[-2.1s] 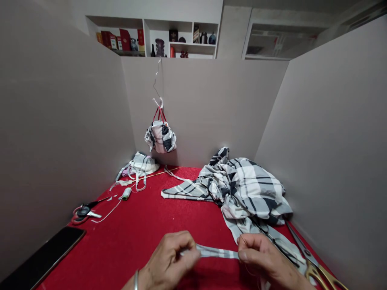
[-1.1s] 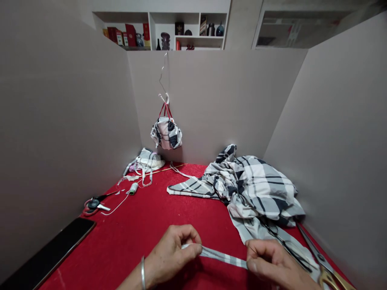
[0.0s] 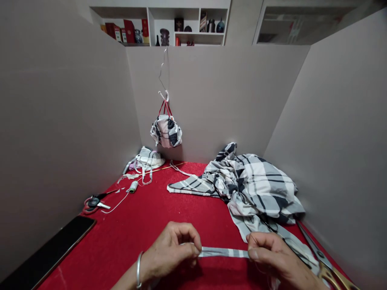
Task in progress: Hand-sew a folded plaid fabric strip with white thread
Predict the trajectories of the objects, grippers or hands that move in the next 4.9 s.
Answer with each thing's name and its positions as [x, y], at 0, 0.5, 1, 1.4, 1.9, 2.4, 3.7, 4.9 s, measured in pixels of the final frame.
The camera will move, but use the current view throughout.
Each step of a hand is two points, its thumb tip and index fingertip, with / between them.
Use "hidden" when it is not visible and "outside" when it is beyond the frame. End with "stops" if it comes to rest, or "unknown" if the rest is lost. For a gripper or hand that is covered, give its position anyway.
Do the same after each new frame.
narrow folded plaid fabric strip: [219, 252] [218, 250] [221, 251] [221, 250] [218, 257] [218, 265] [206, 268] [201, 242]
left hand: [197, 252]/[200, 252] [198, 256]/[199, 248] [200, 252]/[200, 257] [201, 241]/[195, 248] [200, 245]/[204, 241] [199, 255]/[201, 265] [199, 248]/[197, 264] [179, 240]/[173, 246]
right hand: [248, 251]/[260, 261] [249, 254]/[262, 265] [254, 251]/[268, 265] [252, 253]/[265, 267] [249, 271]/[264, 287] [245, 273]/[258, 287] [236, 278]/outside [237, 249]/[229, 250]

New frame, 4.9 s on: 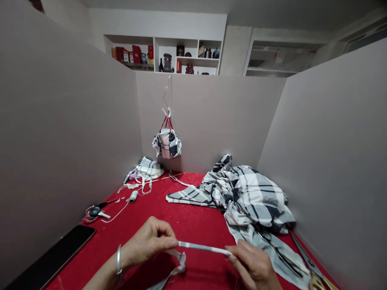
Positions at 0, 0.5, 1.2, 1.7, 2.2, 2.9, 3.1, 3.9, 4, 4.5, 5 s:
narrow folded plaid fabric strip: [198, 246] [200, 259] [191, 258] [194, 250] [198, 259] [180, 226] [181, 222] [190, 230] [190, 230] [187, 233] [184, 230]
sewing needle with white thread: hidden [234, 285] [232, 287] [231, 282] [238, 287] [266, 241] [250, 255] outside [237, 289] [237, 285] [233, 270]
left hand: [178, 243]/[173, 250] [181, 255]/[174, 264] [170, 252]/[168, 255] [175, 244]/[177, 243] [186, 253]/[183, 264] [169, 220]/[164, 228] [174, 217]/[170, 222] [189, 229]/[186, 230] [187, 229]/[184, 230] [185, 229]/[182, 232] [175, 225]/[170, 232]
right hand: [231, 253]/[224, 255] [246, 279]/[234, 250] [242, 286]/[232, 257] [238, 270]/[228, 252] outside/[241, 254] [269, 248]/[264, 244] [277, 264]/[269, 260] [207, 264]/[198, 250] [208, 265]/[201, 256] [208, 265]/[196, 248] [217, 237]/[225, 245]

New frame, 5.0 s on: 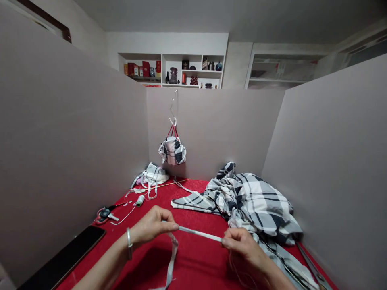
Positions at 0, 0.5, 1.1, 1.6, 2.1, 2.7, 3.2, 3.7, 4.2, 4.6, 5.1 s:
narrow folded plaid fabric strip: [189, 230] [194, 249] [194, 246] [201, 257] [207, 260] [205, 273] [209, 249] [203, 242] [201, 244] [196, 242] [191, 250]
sewing needle with white thread: [236, 271] [236, 279] [235, 289] outside outside outside [243, 287] [268, 285] outside [279, 287] [271, 243]
left hand: [180, 225]/[176, 232] [183, 242]/[180, 244] [186, 229]/[187, 223] [203, 273]/[201, 262] [202, 254]/[192, 256] [214, 261]/[208, 271] [202, 241]/[201, 259] [182, 231]/[178, 250] [183, 234]/[177, 250] [178, 235]/[171, 242] [165, 248]/[155, 256]
right hand: [220, 239]/[228, 247] [232, 263]/[242, 285] [231, 264]/[238, 284] [228, 261]/[235, 281] [223, 271]/outside [214, 267]/[224, 286] [236, 251]/[245, 272] [267, 243]/[277, 264] [273, 250]/[286, 270] [279, 244]/[289, 263] [268, 248]/[277, 264]

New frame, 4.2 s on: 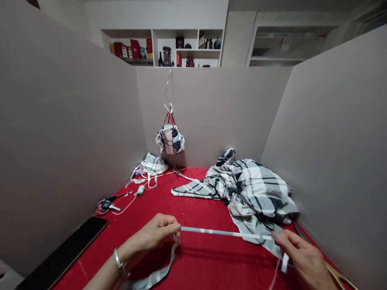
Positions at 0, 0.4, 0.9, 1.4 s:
narrow folded plaid fabric strip: [203, 230] [197, 229] [193, 235] [207, 245]
sewing needle with white thread: [275, 274] [279, 265] [271, 226] [268, 225]
left hand: [185, 222]/[179, 237] [179, 224]/[173, 231] [167, 235]/[158, 243] [227, 215]/[229, 234]
right hand: [273, 233]/[285, 249] [280, 227]/[288, 243] [269, 230]/[277, 244] [272, 227]/[275, 238]

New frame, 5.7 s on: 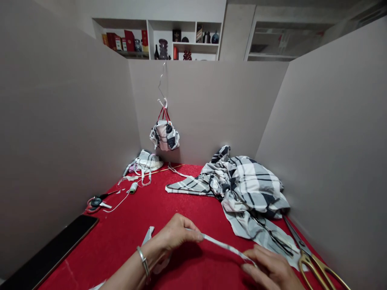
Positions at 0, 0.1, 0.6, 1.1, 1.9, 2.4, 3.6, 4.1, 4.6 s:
narrow folded plaid fabric strip: [212, 240] [212, 240] [207, 241] [205, 244] [203, 243] [206, 249] [205, 251] [204, 255] [207, 251]
sewing needle with white thread: hidden hidden [246, 273] hidden hidden hidden hidden [209, 266] [221, 272]
left hand: [204, 238]/[202, 240] [203, 239]/[202, 241] [200, 239]/[200, 239] [200, 242]/[200, 242] [195, 241]/[195, 243] [200, 247]/[202, 242] [201, 245]/[199, 248] [202, 253]/[199, 256] [194, 248]/[193, 251]

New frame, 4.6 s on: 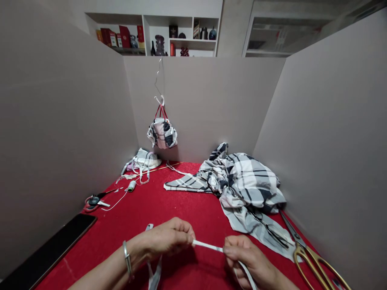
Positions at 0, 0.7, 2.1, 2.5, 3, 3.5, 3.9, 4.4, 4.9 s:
narrow folded plaid fabric strip: [204, 245] [201, 245] [219, 246] [206, 248] [189, 246] [185, 240] [195, 224] [198, 228] [196, 230]
sewing needle with white thread: [218, 264] [235, 272] hidden [241, 241] [244, 271] [248, 256] [219, 252] [226, 224] [210, 260]
left hand: [191, 243]/[190, 245] [191, 258]/[197, 244] [200, 243]/[210, 251] [215, 257]/[213, 251] [199, 224]/[194, 229] [194, 218]/[193, 226] [194, 223]/[192, 229] [196, 227]/[194, 234] [198, 232]/[196, 236]
right hand: [222, 248]/[230, 258] [227, 241]/[237, 251] [247, 247]/[254, 265] [240, 249]/[247, 269] [258, 237]/[251, 232] [237, 223]/[230, 224] [218, 226]/[227, 235] [228, 227]/[232, 232] [213, 237]/[214, 247]

